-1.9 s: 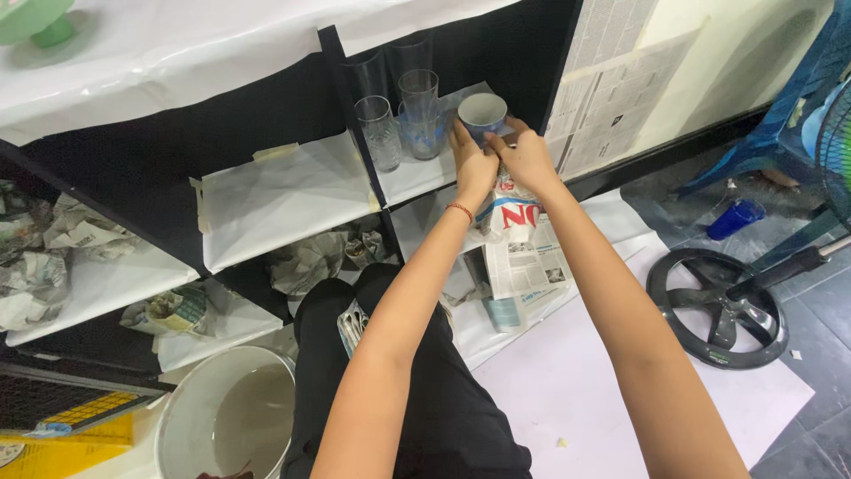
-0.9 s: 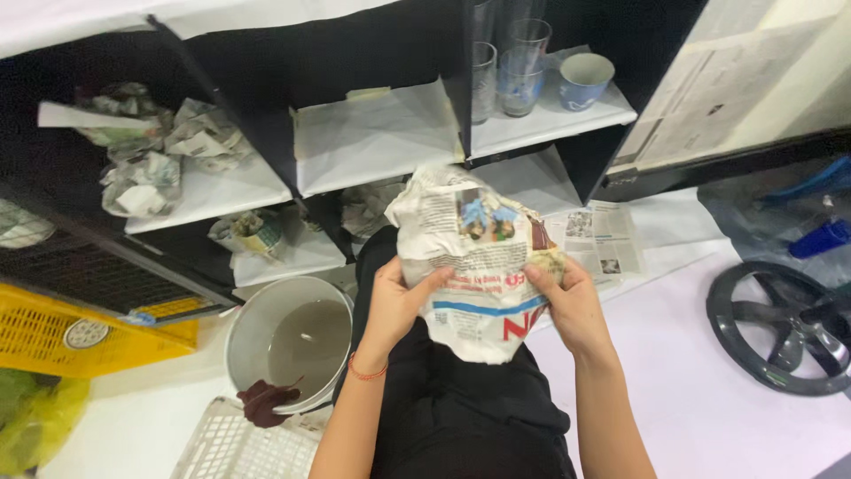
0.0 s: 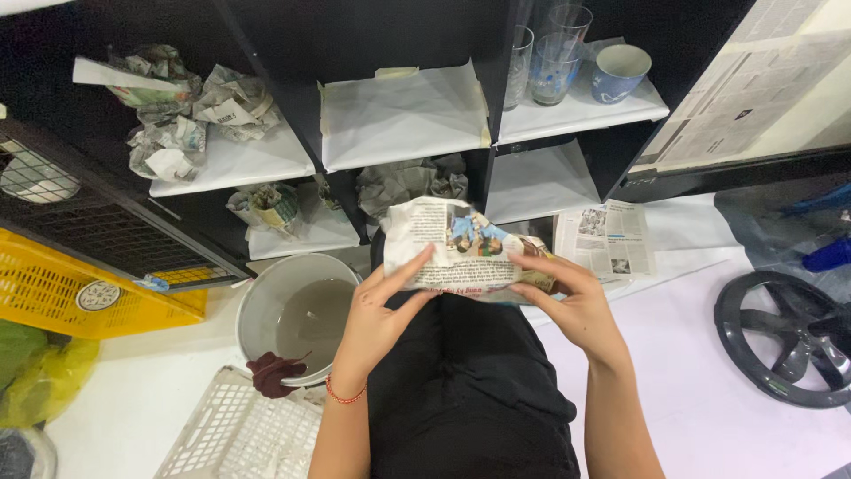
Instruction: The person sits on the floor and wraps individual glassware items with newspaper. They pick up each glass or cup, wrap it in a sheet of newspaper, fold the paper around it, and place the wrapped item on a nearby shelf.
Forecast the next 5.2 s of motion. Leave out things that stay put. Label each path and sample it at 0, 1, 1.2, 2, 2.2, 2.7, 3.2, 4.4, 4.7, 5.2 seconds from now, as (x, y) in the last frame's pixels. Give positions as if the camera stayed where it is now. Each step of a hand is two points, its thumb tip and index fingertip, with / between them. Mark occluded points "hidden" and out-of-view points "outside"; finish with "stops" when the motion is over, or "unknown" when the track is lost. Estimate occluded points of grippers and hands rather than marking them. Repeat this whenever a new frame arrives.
newspaper sheet with red masthead: (461, 253) (444, 285) (444, 268) (442, 298) (448, 301) (441, 319) (430, 347) (480, 284) (475, 285) (468, 289)
left hand: (431, 296)/(431, 250) (421, 304)/(413, 246) (422, 307)/(420, 259) (413, 311)/(422, 298) (417, 315)/(427, 295) (416, 357)/(423, 325) (421, 377)/(430, 355) (398, 317)/(378, 328) (403, 319)/(369, 300) (418, 309)/(405, 277)
right hand: (514, 288)/(519, 242) (509, 324)/(500, 323) (538, 308)/(514, 313) (493, 314)/(489, 293) (481, 325)/(474, 304) (486, 315)/(478, 304) (456, 315)/(457, 310) (545, 292)/(561, 303) (543, 301)/(559, 310) (530, 305)/(550, 320)

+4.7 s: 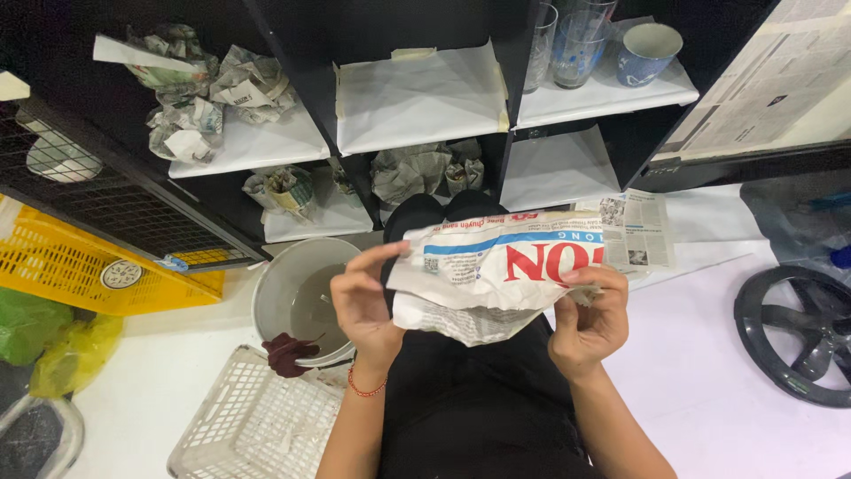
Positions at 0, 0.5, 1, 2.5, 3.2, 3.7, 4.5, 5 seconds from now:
newspaper sheet with red masthead: (492, 274) (485, 278) (478, 277) (446, 285) (454, 270) (459, 268) (472, 273) (486, 262)
left hand: (419, 306)/(385, 286) (434, 297)/(421, 264) (422, 299)/(410, 269) (401, 309)/(399, 276) (373, 267)/(347, 246) (407, 273)/(406, 254) (426, 281)/(349, 201) (472, 259)/(471, 246)
right hand: (561, 292)/(578, 302) (548, 296)/(569, 312) (544, 288)/(560, 291) (499, 269)/(507, 269) (531, 266)/(549, 266) (526, 250)/(558, 242) (520, 245)/(532, 214) (513, 263)/(523, 242)

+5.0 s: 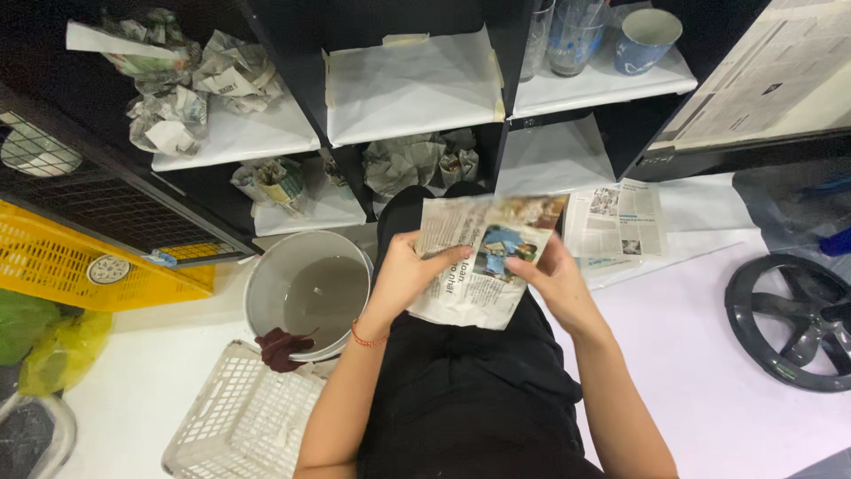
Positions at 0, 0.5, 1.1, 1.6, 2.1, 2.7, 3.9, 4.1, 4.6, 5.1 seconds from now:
newspaper sheet with red masthead: (481, 259) (487, 300) (477, 273) (502, 229) (518, 231) (421, 233) hidden hidden hidden hidden
stack of folded newspapers: (435, 232) (435, 232) (435, 232) (435, 232) (444, 231) (410, 232) (432, 254) stops
left hand: (467, 256)/(465, 243) (435, 277)/(430, 288) (447, 261)/(449, 218) (437, 228)/(414, 202) (445, 246)/(426, 202) (419, 239)/(402, 223) (352, 226)/(347, 200) (300, 206)/(292, 175) (159, 141)/(152, 165) (173, 147)/(179, 142)
right hand: (508, 260)/(518, 239) (541, 286)/(529, 287) (541, 268)/(533, 284) (522, 236)/(513, 238) (534, 235)/(537, 212) (425, 242)/(427, 216) (350, 228)/(339, 195) (313, 210)/(290, 170) (249, 183)/(235, 159) (232, 170)/(227, 144)

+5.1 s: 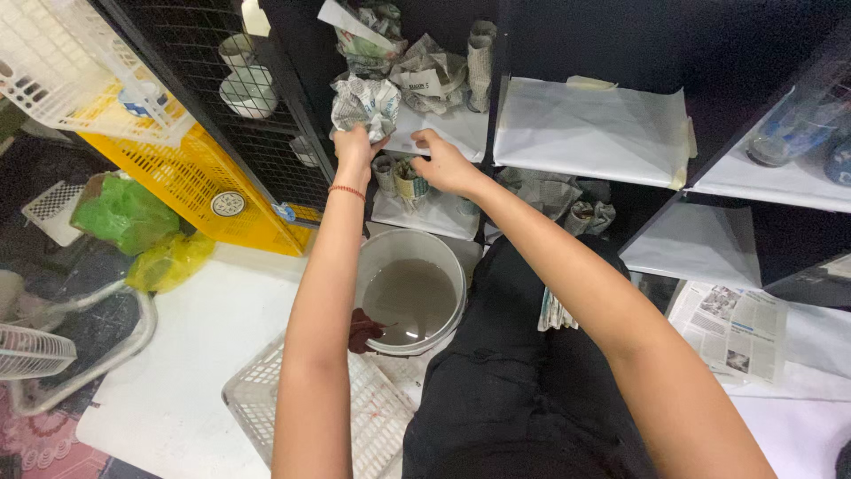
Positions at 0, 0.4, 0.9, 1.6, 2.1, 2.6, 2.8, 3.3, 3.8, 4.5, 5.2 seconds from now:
blue ceramic cup: (840, 160) (840, 160) (840, 160) (840, 160) (840, 160) (840, 160) (840, 160) (840, 160) (840, 160) outside (809, 264)
newspaper sheet with blue headline: (364, 106) (438, 182) (539, 273) (573, 302) (571, 314) (576, 312) (554, 287) (598, 360) (616, 355) (672, 312) (669, 331)
white saucer with colorful pattern: hidden hidden hidden hidden hidden (607, 329) (621, 301) (782, 328) (783, 305) (806, 247) (792, 264)
left hand: (361, 120)/(365, 116) (408, 198)/(420, 182) (500, 283)/(508, 252) (530, 294)/(536, 268) (516, 291)/(532, 270) (525, 296)/(548, 275) (526, 285)/(546, 272) (658, 288)/(670, 312) (689, 297)/(699, 292) (736, 251)/(752, 261) (733, 273)/(747, 258)
right hand: (413, 160)/(415, 134) (447, 202)/(462, 146) (586, 281)/(599, 270) (602, 322)/(612, 311) (629, 332)/(641, 338) (620, 308)/(624, 304) (648, 299)/(654, 312) (814, 328)/(793, 346) (809, 302)/(800, 318) outside outside

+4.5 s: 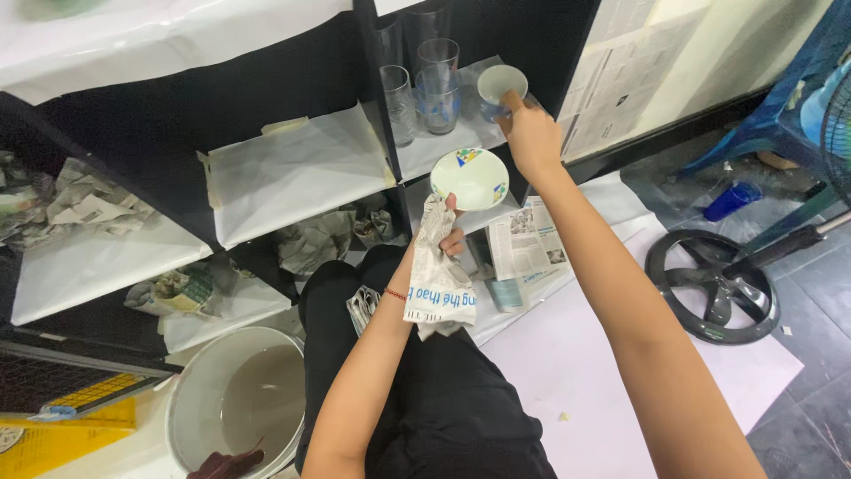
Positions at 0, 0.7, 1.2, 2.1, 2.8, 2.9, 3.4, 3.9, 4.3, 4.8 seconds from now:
blue ceramic cup: (501, 92) (494, 183) (492, 196) (429, 188) (324, 153) (325, 150) (325, 134) (321, 140) stops
newspaper sheet with blue headline: (437, 277) (449, 291) (449, 301) (409, 312) (310, 260) (318, 251) (344, 232) (374, 256) (415, 274) (402, 300)
white saucer with colorful pattern: (469, 180) (476, 194) (483, 206) (440, 199) (333, 160) (334, 158) (333, 143) (330, 151) stops
left hand: (442, 205)/(460, 203) (456, 219)/(461, 201) (465, 228)/(467, 198) (407, 223)/(419, 233) (274, 191)/(303, 177) (280, 185)/(308, 170) (308, 174)/(314, 158) (307, 214)/(320, 201) (371, 260)/(358, 241) (346, 320)/(355, 308)
right hand: (497, 120)/(506, 99) (502, 212)/(508, 198) (499, 226)/(503, 208) (447, 235)/(454, 217) (348, 191)/(342, 180) (348, 187)/(342, 176) (357, 174)/(344, 157) (431, 231)/(398, 209) (451, 278)/(446, 265) (443, 306)/(442, 291)

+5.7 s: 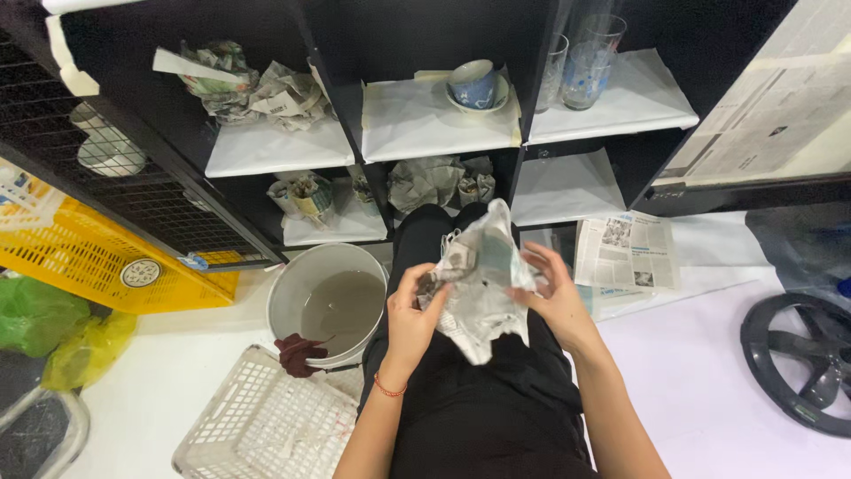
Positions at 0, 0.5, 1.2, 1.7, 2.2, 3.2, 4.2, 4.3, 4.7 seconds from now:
newspaper sheet with blue headline: (479, 282) (471, 299) (470, 324) (477, 305) (466, 299) (454, 270) (459, 300) (467, 298) (474, 332)
left hand: (451, 288)/(436, 266) (438, 292)/(426, 269) (404, 291)/(404, 303) (424, 281)/(409, 261) (425, 297)/(431, 289) (455, 312)/(460, 288) (444, 306)/(451, 278) (451, 318)/(453, 287) (448, 324)/(456, 311)
right hand: (512, 294)/(526, 247) (502, 289)/(502, 274) (548, 280)/(549, 292) (559, 271)/(551, 283) (514, 265)/(524, 235) (483, 309)/(513, 259) (509, 305)/(519, 289) (509, 301)/(516, 262) (504, 315)/(485, 306)

